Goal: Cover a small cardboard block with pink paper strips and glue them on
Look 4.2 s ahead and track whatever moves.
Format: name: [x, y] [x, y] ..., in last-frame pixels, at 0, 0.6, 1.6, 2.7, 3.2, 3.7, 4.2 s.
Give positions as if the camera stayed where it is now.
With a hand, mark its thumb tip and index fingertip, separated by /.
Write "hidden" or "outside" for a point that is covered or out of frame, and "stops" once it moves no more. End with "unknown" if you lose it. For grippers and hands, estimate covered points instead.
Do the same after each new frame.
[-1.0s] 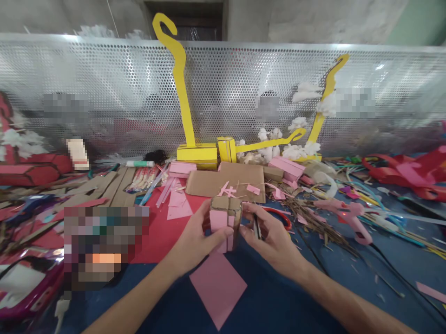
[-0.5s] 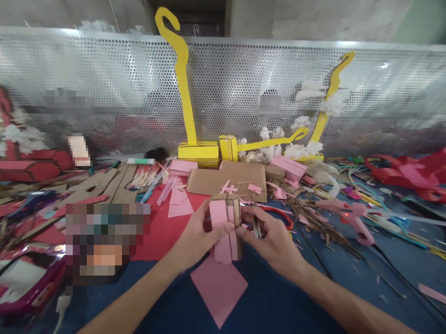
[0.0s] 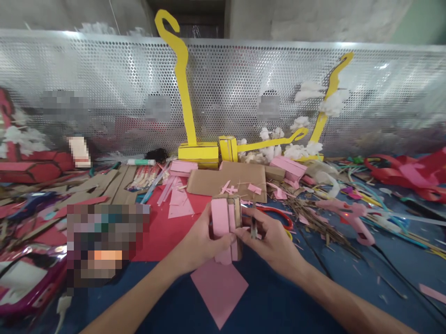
slim metal craft knife: [254, 228] [256, 231] [251, 226] [244, 227] [249, 225] stops
left hand: [237, 233]/[230, 206] [237, 235]/[231, 207] [245, 248]/[236, 208] [232, 221]/[230, 205] stops
right hand: [237, 232]/[233, 208] [240, 229]/[233, 214] [236, 233]/[235, 219] [239, 245]/[233, 208] [239, 229]/[233, 214] [239, 234]/[234, 214] [239, 236]/[234, 212]

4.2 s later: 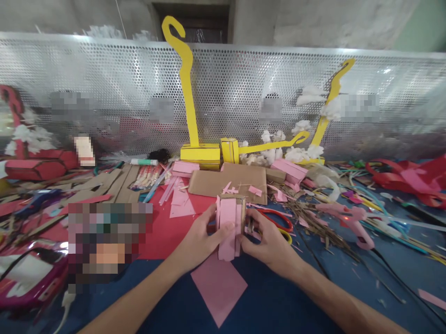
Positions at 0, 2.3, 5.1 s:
cardboard block partly covered in pink paper: [231, 227] [198, 198] [216, 208]
pink hot glue gun: [351, 218] [351, 218] [278, 172]
narrow pink paper strip: hidden [274, 219] [282, 226]
slim metal craft knife: [249, 226] [228, 245] [228, 245]
left hand: [232, 223]/[232, 203] [195, 192]/[197, 187] [216, 206]/[215, 202]
right hand: [240, 236]/[234, 213] [271, 214]/[269, 207] [264, 167]/[265, 184]

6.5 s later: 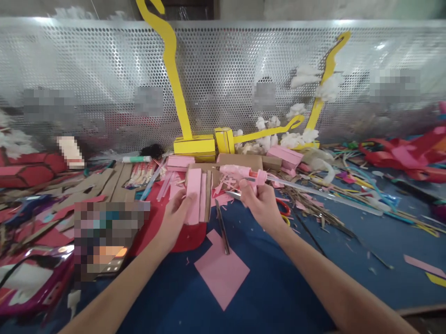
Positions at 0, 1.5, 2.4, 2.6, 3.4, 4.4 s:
cardboard block partly covered in pink paper: [198, 195] [223, 208] stops
pink hot glue gun: hidden [279, 189] [276, 190] [278, 191] [278, 192] [273, 199]
left hand: [194, 193]/[195, 191] [220, 201]/[220, 198] [219, 200]/[218, 198] [219, 200]/[214, 197] [220, 201]/[220, 198] [221, 201]/[221, 197]

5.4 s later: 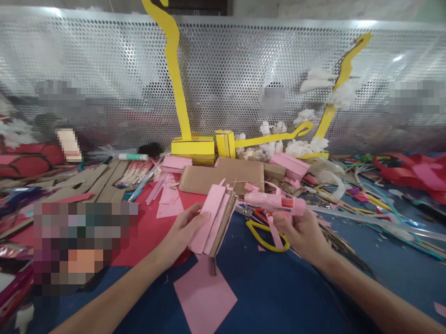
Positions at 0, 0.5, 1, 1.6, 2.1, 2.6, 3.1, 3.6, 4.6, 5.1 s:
pink hot glue gun: [278, 205] [273, 215] [271, 216] [266, 225] [269, 217] [269, 218] [263, 228] [260, 238] stops
left hand: [210, 212]/[214, 206] [209, 210]/[212, 206] [206, 210]/[204, 204] [206, 210]/[209, 205] [209, 211]/[209, 206] [209, 211]/[211, 208] [208, 209]/[211, 206] [207, 208]/[210, 208] [207, 207]/[211, 207] [206, 207]/[208, 204]
right hand: [272, 212]/[268, 221] [267, 221]/[271, 235] [267, 222]/[268, 235] [263, 232]/[263, 243] [264, 225]/[267, 237] [264, 225]/[261, 233] [260, 236]/[256, 245] [258, 248]/[251, 251] [255, 245]/[251, 250] [256, 243]/[263, 256]

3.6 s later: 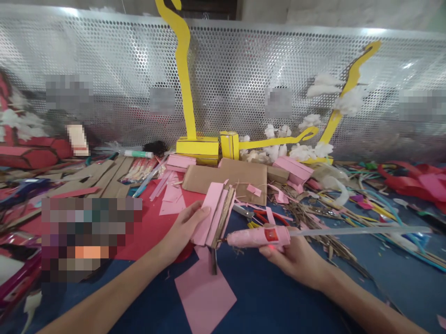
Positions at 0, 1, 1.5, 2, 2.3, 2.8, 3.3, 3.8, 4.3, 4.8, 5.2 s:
cardboard block partly covered in pink paper: [214, 215] [214, 213] [213, 213] [212, 211] [210, 208] [209, 208] [209, 208] [209, 209] [211, 211] [211, 210] [209, 206]
pink hot glue gun: [263, 238] [261, 237] [261, 236] [289, 207] [304, 191] [386, 232] [364, 226] [372, 230] stops
narrow pink paper strip: [271, 219] [271, 219] [271, 219] [271, 219] [271, 219] [271, 219] [271, 219] [271, 219] [275, 228] [262, 207] [234, 198]
right hand: [260, 249]/[253, 252] [257, 246]/[252, 251] [257, 244]/[264, 258] unknown

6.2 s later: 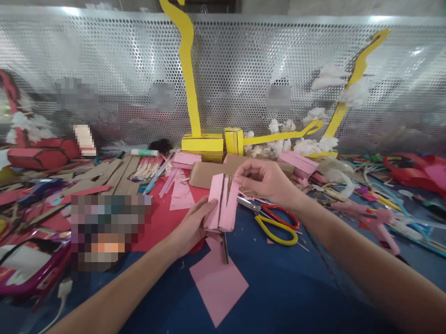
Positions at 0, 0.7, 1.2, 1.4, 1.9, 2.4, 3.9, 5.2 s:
left hand: [218, 200]/[222, 201] [217, 201]/[223, 204] [217, 201]/[223, 206] [217, 201]/[223, 207] [219, 201]/[223, 206] [219, 201]/[224, 206] [217, 200]/[225, 211] [215, 200]/[224, 204]
right hand: [233, 181]/[237, 180] [236, 181]/[238, 181] [236, 181]/[239, 181] [236, 181]/[239, 181] [237, 182]/[239, 180] [241, 180]/[240, 175] [246, 184]/[230, 188] [243, 236]/[222, 221]

